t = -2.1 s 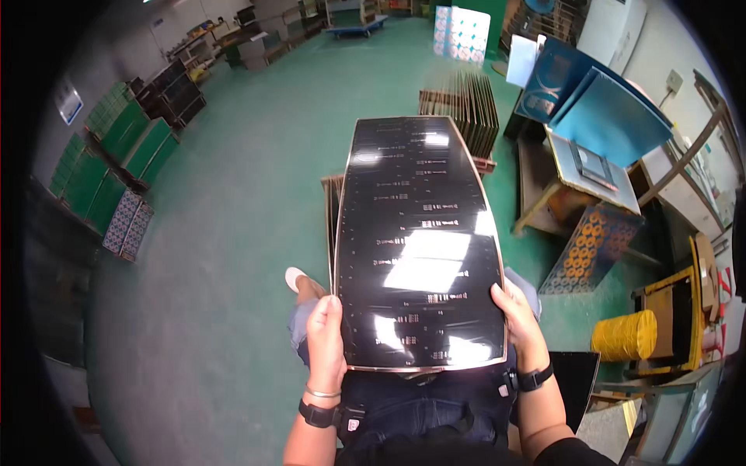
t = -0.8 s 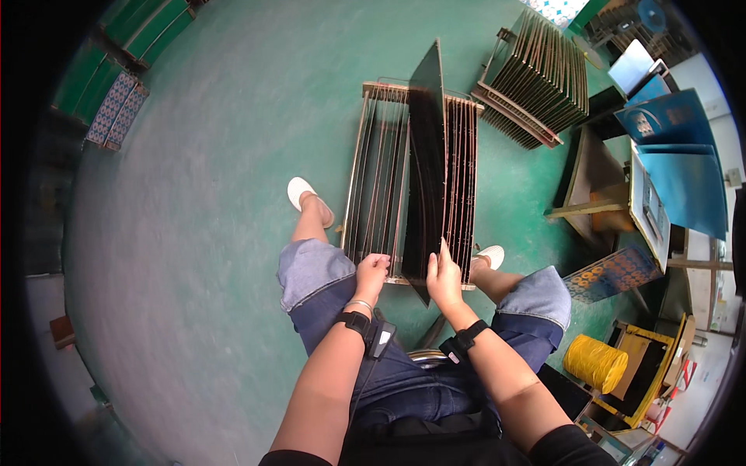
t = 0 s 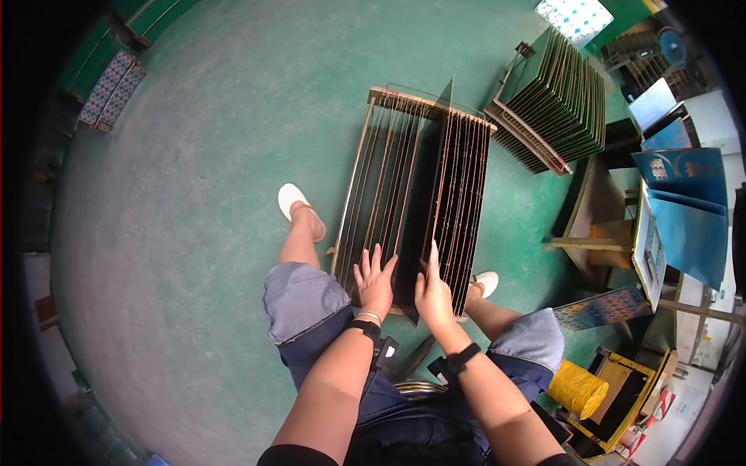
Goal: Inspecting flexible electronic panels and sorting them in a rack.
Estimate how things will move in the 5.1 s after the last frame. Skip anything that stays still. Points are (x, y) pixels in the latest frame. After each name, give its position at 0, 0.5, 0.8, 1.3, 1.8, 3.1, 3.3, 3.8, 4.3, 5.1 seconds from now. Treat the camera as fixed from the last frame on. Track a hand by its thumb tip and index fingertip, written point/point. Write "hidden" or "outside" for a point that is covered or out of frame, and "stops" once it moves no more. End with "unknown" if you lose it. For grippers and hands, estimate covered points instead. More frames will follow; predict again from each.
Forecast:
glossy black circuit panel: hidden hidden hidden (427, 223) (473, 316) (491, 389) (476, 439) (439, 388) (413, 270) (605, 294)
left hand: (383, 281)/(395, 257) (393, 280)/(393, 272) (390, 280)/(390, 278) (389, 325)/(380, 325) (315, 351)/(342, 350) (194, 380)/(188, 356) (228, 420)/(222, 389) (210, 383)/(234, 342) (329, 399)/(329, 353) (301, 360)/(316, 332)
right hand: (420, 276)/(440, 241) (422, 336)/(417, 318) (434, 338)/(427, 326) (447, 327)/(450, 306) (528, 335)/(529, 310) (610, 371)/(615, 366) (614, 378)/(619, 370) (587, 371)/(581, 349) (547, 373)/(544, 342) (570, 371)/(573, 340)

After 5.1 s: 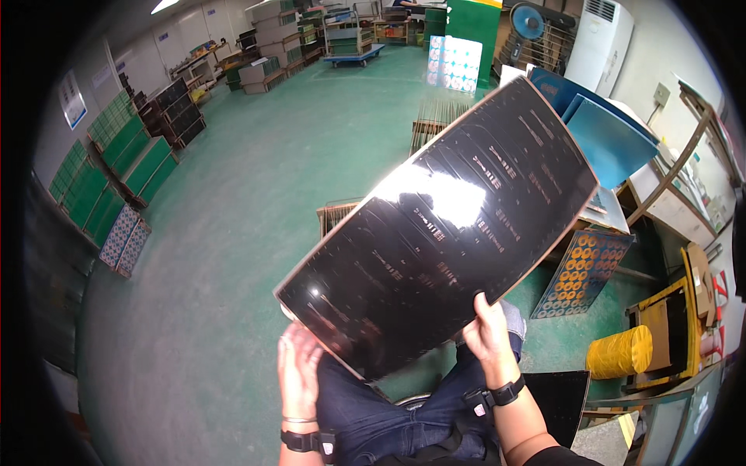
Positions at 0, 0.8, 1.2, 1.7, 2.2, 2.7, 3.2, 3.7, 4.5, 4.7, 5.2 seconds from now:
glossy black circuit panel: (449, 227) (402, 295) (416, 344) (414, 336) (452, 280) (386, 235) (381, 263) (378, 260) (371, 261) (368, 261) (368, 273)
left hand: (282, 337)/(292, 326) (242, 349)/(246, 343) (219, 352)/(223, 344) (256, 345)/(244, 326) (318, 334)/(322, 322) (343, 328)/(347, 322) (352, 321)/(357, 317) (363, 322)/(363, 318) (370, 331)/(369, 331) (369, 332)/(368, 332) (374, 334)/(375, 334)
right hand: (480, 295)/(472, 276) (570, 286)/(560, 272) (564, 282)/(566, 279) (570, 304)/(560, 294) (544, 298)/(519, 280) (399, 297)/(405, 275) (392, 307)/(394, 283) (390, 306)/(392, 282) (375, 304)/(377, 280) (375, 305)/(377, 280) (391, 329)/(386, 319)

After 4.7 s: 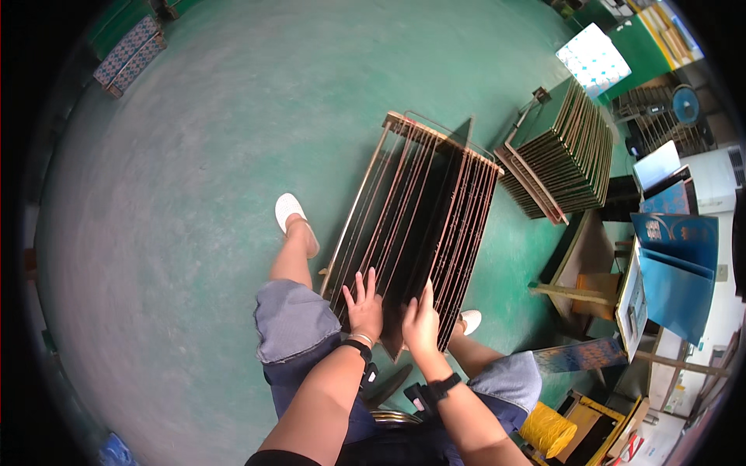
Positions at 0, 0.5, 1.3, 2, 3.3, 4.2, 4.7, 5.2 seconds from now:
glossy black circuit panel: (431, 233) (414, 235) hidden hidden hidden hidden hidden hidden
glossy black circuit panel: hidden hidden (453, 338) (513, 368) (440, 418) (488, 345) (560, 368) (556, 362)
left hand: (376, 302)/(374, 299) (381, 308)/(381, 307) (335, 413)/(334, 418) (289, 380)/(305, 358) (205, 351)/(232, 324) (368, 411)/(378, 364) (331, 432)/(378, 389) (324, 388)/(337, 357)
right hand: (413, 299)/(434, 273) (406, 319)/(405, 302) (507, 361)/(498, 336) (564, 401)/(563, 387) (559, 427)/(553, 415) (525, 420)/(513, 399) (556, 403)/(559, 376) (565, 417)/(572, 390)

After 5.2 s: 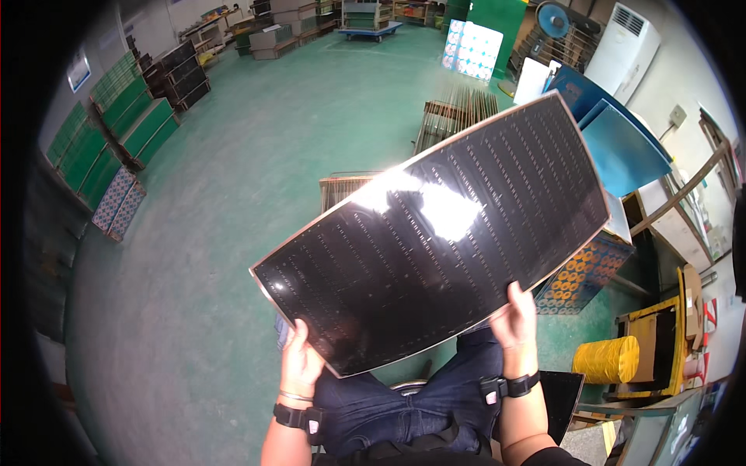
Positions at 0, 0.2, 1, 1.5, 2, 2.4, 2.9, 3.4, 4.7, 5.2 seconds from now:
glossy black circuit panel: (443, 235) (440, 256) (458, 240) (422, 219) (372, 241) (371, 239) (370, 241) (366, 240) (367, 249) hidden
left hand: (299, 319)/(306, 301) (280, 320)/(283, 303) (301, 320)/(313, 327) (362, 316)/(368, 319) (339, 300)/(345, 300) (352, 299)/(354, 300) (358, 298)/(357, 296) (357, 298)/(357, 295) (364, 300)/(362, 298) (300, 295)/(303, 297)
right hand: (515, 282)/(507, 261) (574, 284)/(580, 261) (489, 308)/(488, 290) (418, 289)/(425, 284) (380, 285)/(385, 265) (384, 283)/(388, 259) (380, 280)/(384, 255) (376, 277)/(381, 254) (420, 340)/(414, 332) (429, 284)/(414, 283)

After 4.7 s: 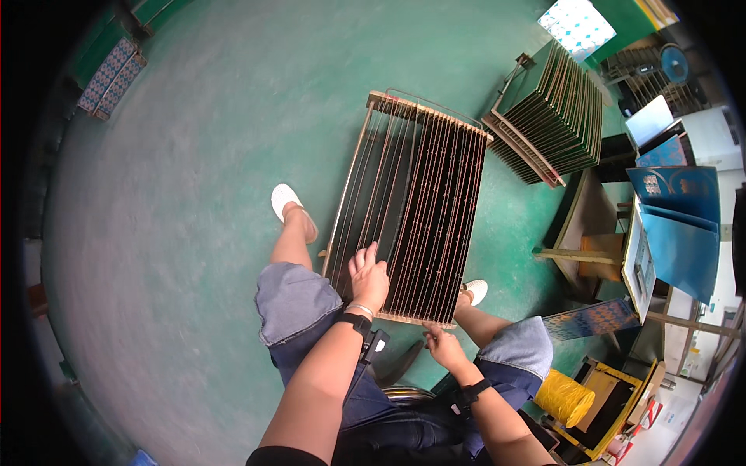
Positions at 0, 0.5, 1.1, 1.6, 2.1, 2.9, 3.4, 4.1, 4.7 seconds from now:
glossy black circuit panel: hidden (414, 289) (520, 283) (506, 358) (502, 413) (441, 393) (405, 265) (567, 319) (522, 337)
left hand: (384, 273)/(382, 269) (338, 346)/(340, 344) (333, 358)/(342, 331) (229, 351)/(239, 336) (183, 392)/(183, 372) (201, 403)/(226, 411) (306, 380)/(309, 330) (256, 375)/(308, 359) (248, 337)/(255, 314)
right hand: (429, 335)/(425, 323) (483, 314)/(463, 299) (512, 360)/(513, 342) (609, 388)/(612, 368) (602, 387)/(609, 379) (564, 381)/(566, 354) (532, 383)/(520, 356) (561, 371)/(558, 341) (605, 388)/(611, 366)

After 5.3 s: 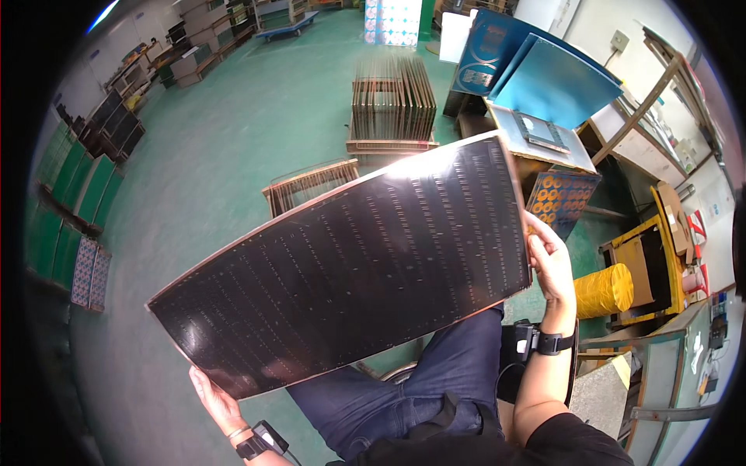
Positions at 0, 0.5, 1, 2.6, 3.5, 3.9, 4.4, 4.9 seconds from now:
glossy black circuit panel: (356, 274) (377, 316) (391, 308) (317, 237) (323, 238) (308, 235) (316, 234) (320, 238)
left hand: (195, 372)/(197, 359) (200, 352)/(201, 338) (205, 351)/(205, 333) (307, 300)/(312, 295) (324, 299)/(327, 295) (334, 301)/(325, 290) stops
right hand: (529, 238)/(524, 217) (532, 212)/(516, 214) (539, 238)/(521, 231) (339, 276)/(337, 254) (340, 277)/(339, 254) (330, 275)/(327, 249) (336, 275)/(334, 251) (332, 277)/(332, 257)

